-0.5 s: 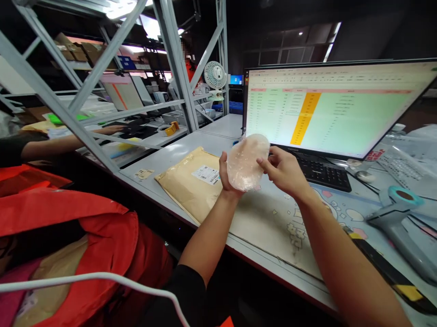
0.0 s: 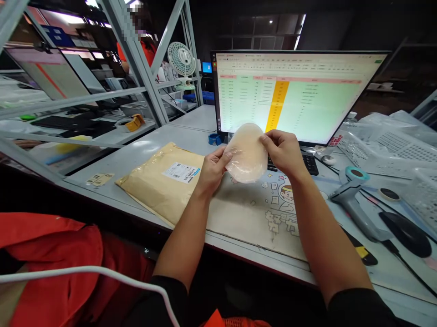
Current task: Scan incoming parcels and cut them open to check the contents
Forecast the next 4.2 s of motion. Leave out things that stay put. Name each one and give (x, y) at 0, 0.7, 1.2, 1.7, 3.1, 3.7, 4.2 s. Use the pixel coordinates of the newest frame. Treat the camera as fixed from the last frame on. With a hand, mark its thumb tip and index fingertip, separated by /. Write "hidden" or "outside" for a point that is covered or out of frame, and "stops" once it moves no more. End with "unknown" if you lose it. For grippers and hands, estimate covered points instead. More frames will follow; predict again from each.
beige silicone pad in clear wrap: (247, 153) (249, 151) (250, 152) (258, 153) (254, 201) (251, 202) (250, 202)
left hand: (235, 152)/(237, 149) (233, 157)/(237, 144) (232, 162)/(235, 141) (258, 171)/(255, 159) (250, 218)/(256, 208) (248, 221)/(253, 212) (253, 220)/(252, 213)
right hand: (261, 137)/(261, 145) (262, 145)/(263, 146) (265, 142)/(263, 145) (263, 143)/(267, 149) (284, 192)/(286, 195) (425, 238)/(433, 228) (403, 235)/(415, 220)

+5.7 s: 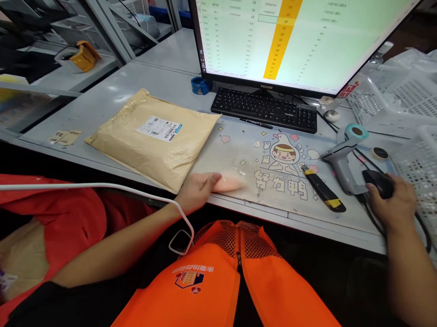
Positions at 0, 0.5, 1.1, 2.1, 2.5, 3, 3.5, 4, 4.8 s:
beige silicone pad in clear wrap: (228, 183) (234, 177) (248, 166) (250, 164) (249, 167) (248, 164) (250, 164) (248, 162) (244, 131)
left hand: (223, 175)/(216, 194) (238, 151)/(223, 170) (240, 139)/(239, 155) (249, 187)/(255, 170) (245, 188)/(253, 174) (230, 173)/(230, 155) (248, 184)/(238, 158) (241, 155)/(237, 153) (223, 129)/(232, 119)
right hand: (369, 186)/(387, 174) (243, 181)/(247, 178) (268, 158)/(271, 166) (389, 184)/(397, 175) (372, 188)/(387, 176) (363, 183)/(377, 169) stops

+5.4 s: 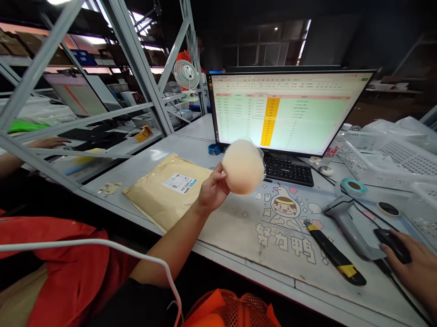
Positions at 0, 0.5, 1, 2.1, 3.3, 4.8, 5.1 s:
beige silicone pad in clear wrap: (243, 167) (251, 170) (246, 177) (277, 239) (268, 251) stops
black computer mouse: (393, 245) (392, 245) (392, 245) (401, 262) stops
left hand: (227, 173)/(234, 159) (232, 177)/(233, 171) (230, 181)/(230, 174) (244, 281)/(243, 188) (255, 271)/(260, 188) (253, 294)/(267, 196) (252, 293)/(267, 197)
right hand: (382, 246)/(391, 223) (382, 246)/(386, 227) (383, 245)/(387, 230) (290, 236)/(280, 218) (284, 245)/(269, 220) (282, 251)/(270, 226) (282, 252)/(270, 225)

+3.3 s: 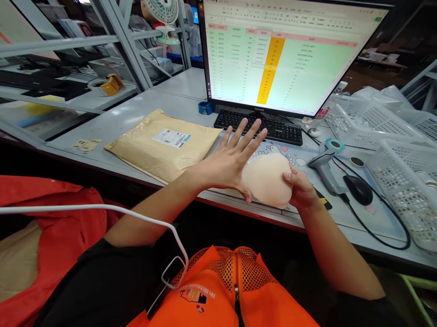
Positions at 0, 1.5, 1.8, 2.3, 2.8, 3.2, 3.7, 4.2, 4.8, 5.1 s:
beige silicone pad in clear wrap: (268, 179) (267, 181) (267, 181) (266, 181) (253, 181) (257, 180) (247, 154) (243, 157) (240, 140) (245, 147)
black computer mouse: (358, 190) (358, 190) (358, 190) (358, 190) (358, 190) (355, 188) stops
left hand: (261, 184)/(263, 127) (253, 211)/(268, 137) (253, 209)/(268, 138) (253, 208)/(266, 136) (253, 199)/(253, 171) (260, 196)/(268, 169) (252, 148)/(251, 146) (252, 142)/(247, 151) (221, 123)/(239, 124) (244, 135)/(247, 136)
right hand: (282, 172)/(266, 162) (279, 178)/(267, 166) (279, 178)/(267, 166) (278, 177)/(267, 164) (311, 170)/(309, 175) (350, 191)/(358, 183) (344, 185)/(348, 177) unknown

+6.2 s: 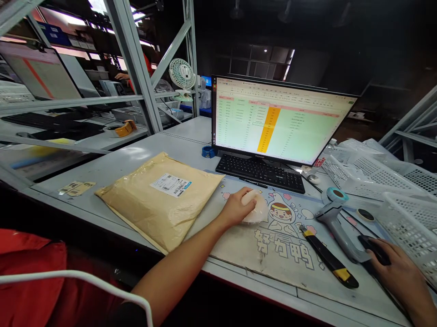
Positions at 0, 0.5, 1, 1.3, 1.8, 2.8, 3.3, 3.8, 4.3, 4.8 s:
beige silicone pad in clear wrap: (255, 207) (255, 208) (250, 199) (251, 212) (252, 211) (244, 209) stops
left hand: (255, 201)/(256, 197) (255, 202)/(257, 198) (254, 200)/(254, 188) (255, 220)/(258, 204) (259, 219)/(259, 204) (238, 179)/(236, 179) (228, 163)/(220, 160) (232, 165)/(226, 159) (234, 167)/(226, 161) unknown
right hand: (368, 250)/(369, 239) (369, 250)/(369, 239) (367, 248)/(368, 237) (367, 249)/(366, 238) (367, 250)/(366, 238) (366, 242)/(363, 233) (364, 241)/(359, 232) (366, 244)/(362, 232) stops

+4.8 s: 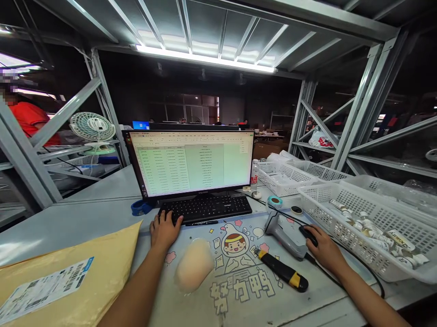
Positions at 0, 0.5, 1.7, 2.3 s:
black computer mouse: (309, 236) (309, 238) (312, 245) (312, 245)
right hand: (308, 238)/(303, 228) (308, 241)/(303, 231) (208, 216)/(207, 209) (196, 219)/(199, 210)

